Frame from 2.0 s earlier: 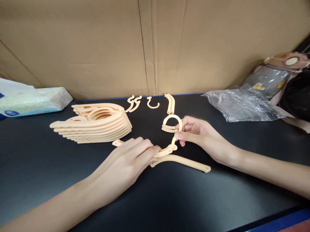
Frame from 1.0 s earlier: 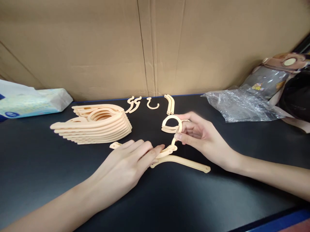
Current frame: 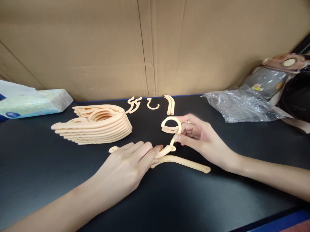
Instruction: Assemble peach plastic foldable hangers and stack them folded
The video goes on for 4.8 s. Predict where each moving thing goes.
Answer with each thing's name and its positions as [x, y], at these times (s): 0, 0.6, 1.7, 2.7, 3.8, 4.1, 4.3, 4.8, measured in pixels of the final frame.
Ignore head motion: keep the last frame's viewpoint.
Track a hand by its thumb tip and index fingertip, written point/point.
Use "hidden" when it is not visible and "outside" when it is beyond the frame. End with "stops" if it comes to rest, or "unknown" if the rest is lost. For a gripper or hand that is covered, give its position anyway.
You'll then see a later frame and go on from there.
peach plastic hanger hook: [178, 123] [178, 123] [157, 124] [161, 128] [162, 130] [164, 129] [166, 129] [168, 131]
peach plastic hanger arm: [156, 156] [154, 155] [141, 170] [136, 172] [137, 179] [139, 177] [140, 176] [142, 176]
peach plastic hanger arm: [182, 160] [182, 160] [173, 164] [175, 155] [174, 161] [175, 163] [178, 162] [179, 161]
left hand: [153, 156]/[160, 151] [152, 155]/[157, 151] [159, 150]/[155, 161] [162, 144]/[167, 145] [166, 154]/[166, 159] [168, 155]/[169, 158] [167, 154]/[172, 155] [167, 156]/[172, 168]
right hand: [174, 137]/[174, 126] [172, 139]/[179, 127] [173, 166]/[172, 166] [174, 159]/[177, 158] [174, 164]/[185, 163] [174, 167]/[186, 165] [173, 166]/[189, 166] [173, 165]/[191, 166]

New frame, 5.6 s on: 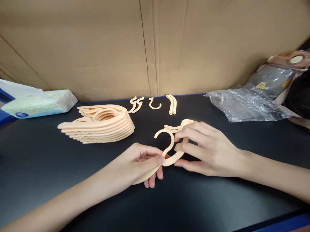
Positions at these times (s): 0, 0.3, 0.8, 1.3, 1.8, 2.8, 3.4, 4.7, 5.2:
peach plastic hanger hook: [170, 133] [170, 133] [166, 132] [172, 134] [177, 141] [181, 140] [181, 140] [184, 139] [184, 139]
peach plastic hanger arm: [146, 177] [146, 178] [146, 179] [174, 170] [183, 163] [187, 155] [189, 153] [192, 148] [192, 148]
peach plastic hanger arm: [180, 153] [177, 142] [172, 137] [178, 133] [183, 135] [188, 135] [188, 135] [189, 133] [186, 134]
peach notched hanger extension: [173, 131] [173, 131] [173, 131] [173, 131] [173, 131] [173, 131] [180, 130] [177, 126] [170, 131]
left hand: [173, 159]/[167, 177] [176, 163]/[167, 177] [173, 163]/[167, 176] [169, 174]/[170, 167] [164, 163]/[172, 157] [165, 164]/[175, 156] [165, 165]/[174, 156] [169, 172]/[172, 150] [166, 163]/[173, 149]
right hand: [176, 159]/[179, 151] [176, 156]/[177, 146] [176, 156]/[167, 145] [181, 143]/[186, 147] [190, 139]/[185, 136] [194, 123]/[199, 123] [198, 126]/[200, 127] [196, 123]/[197, 125] [191, 130]/[192, 131]

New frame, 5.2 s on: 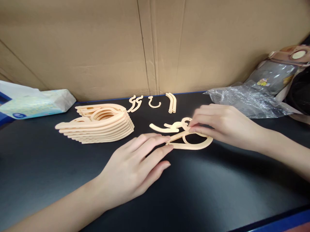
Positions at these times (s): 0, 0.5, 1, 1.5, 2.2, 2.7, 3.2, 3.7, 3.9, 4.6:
peach plastic hanger hook: [185, 138] [184, 139] [183, 139] [179, 138] [181, 128] [182, 127] [179, 129] [180, 127] [181, 127] [179, 130]
peach plastic hanger arm: [192, 147] [188, 147] [186, 162] [178, 162] [177, 153] [177, 151] [175, 150] [175, 149] [175, 150] [174, 156]
peach plastic hanger arm: [186, 133] [182, 134] [182, 136] [182, 132] [186, 121] [187, 119] [185, 121] [186, 119] [186, 118] [185, 121]
peach notched hanger extension: [170, 130] [163, 147] [156, 143] [154, 141] [151, 140] [154, 145] [156, 145] [157, 149] [155, 154] [157, 160]
left hand: [166, 162]/[173, 148] [153, 150]/[165, 146] [149, 142]/[158, 139] [147, 143]/[158, 133] [153, 143]/[153, 143] [155, 148]/[156, 149] [156, 149]/[157, 151] [156, 151]/[153, 158] [162, 156]/[153, 161] [167, 163]/[153, 166]
right hand: [191, 129]/[192, 130] [182, 152]/[186, 149] [188, 161]/[191, 164] [185, 162]/[185, 161] [181, 154]/[182, 155] [179, 155]/[180, 152] [176, 154]/[174, 148] [176, 152]/[173, 147] [177, 153]/[174, 147] [177, 161]/[172, 150]

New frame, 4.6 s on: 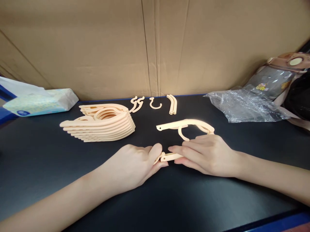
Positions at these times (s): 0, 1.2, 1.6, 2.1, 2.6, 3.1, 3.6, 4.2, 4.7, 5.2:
peach plastic hanger hook: [180, 131] [178, 134] [178, 132] [175, 135] [174, 139] [174, 127] [174, 126] [172, 124] [170, 126] [170, 137]
peach plastic hanger arm: [174, 156] [174, 158] [173, 158] [174, 162] [179, 160] [183, 168] [182, 169] [174, 164] [173, 157] [173, 152]
peach plastic hanger arm: [185, 122] [184, 126] [183, 124] [181, 127] [175, 131] [179, 120] [180, 120] [179, 120] [177, 121] [174, 131]
peach notched hanger extension: [157, 159] [160, 162] [139, 163] [109, 166] [112, 160] [147, 142] [167, 148] [169, 146] [167, 144] [165, 143]
left hand: [167, 162]/[154, 165] [162, 160]/[150, 166] [166, 164]/[153, 167] [167, 166]/[156, 170] [161, 166]/[154, 171] [165, 164]/[170, 154] [164, 164]/[174, 154] [169, 172]/[170, 159] [162, 160]/[170, 157] [158, 148]/[166, 143]
right hand: [177, 160]/[173, 149] [178, 161]/[172, 154] [177, 162]/[172, 154] [178, 171]/[174, 158] [182, 137]/[180, 138] [186, 130]/[182, 132] [187, 129]/[181, 131] [184, 131]/[178, 131] [182, 132]/[182, 131] [183, 135]/[175, 133]

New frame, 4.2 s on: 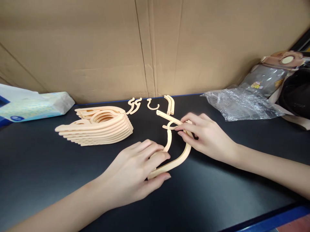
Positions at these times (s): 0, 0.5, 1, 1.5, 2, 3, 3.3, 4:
peach plastic hanger hook: [169, 125] [167, 127] [168, 138] [167, 145] [160, 151] [166, 156] [164, 150] [160, 146]
peach plastic hanger arm: [172, 165] [171, 158] [172, 154] [168, 163] [145, 153] [155, 135] stops
peach plastic hanger arm: [176, 121] [174, 122] [171, 132] [175, 141] [161, 166] [168, 168] [168, 166] [165, 163]
peach notched hanger extension: [167, 147] [165, 145] [163, 144] [162, 144] [159, 145] [160, 138] [163, 139] [161, 138]
peach notched hanger extension: [173, 128] [173, 128] [173, 128] [173, 128] [173, 128] [179, 122] [185, 122] [196, 134]
left hand: [168, 174]/[169, 161] [161, 161]/[169, 158] [156, 150]/[164, 145] [151, 144]/[157, 142] [153, 148]/[158, 145] [156, 157]/[164, 145] [156, 157]/[161, 151] [167, 166]/[159, 144]
right hand: [182, 131]/[176, 132] [180, 133]/[180, 132] [181, 136]/[173, 134] [176, 149]/[168, 144] [176, 156]/[167, 149] [178, 134]/[177, 123] [185, 126]/[189, 126] [183, 131]/[191, 130]

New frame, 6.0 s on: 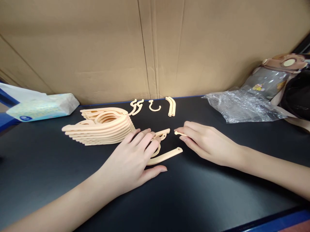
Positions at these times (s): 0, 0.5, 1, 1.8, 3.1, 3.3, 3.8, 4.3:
peach plastic hanger arm: [157, 134] [161, 132] [162, 131] [163, 132] [167, 137] stops
peach plastic hanger arm: [162, 158] [161, 156] [160, 151] [164, 152] [166, 156] stops
peach notched hanger extension: [183, 134] [183, 132] [183, 139] [184, 144] [186, 151] [188, 152] [189, 153] [190, 153]
left hand: [165, 166]/[160, 142] [160, 158]/[157, 162] [156, 155]/[152, 163] [161, 157]/[162, 157] [162, 161]/[163, 162] [162, 162]/[163, 163] [162, 162]/[165, 161] [163, 161]/[164, 160]
right hand: [183, 137]/[177, 136] [183, 137]/[177, 136] [176, 149]/[181, 150] [177, 148]/[185, 153] [178, 151]/[187, 150] [180, 152]/[187, 151] [179, 152]/[189, 153] [180, 152]/[190, 155]

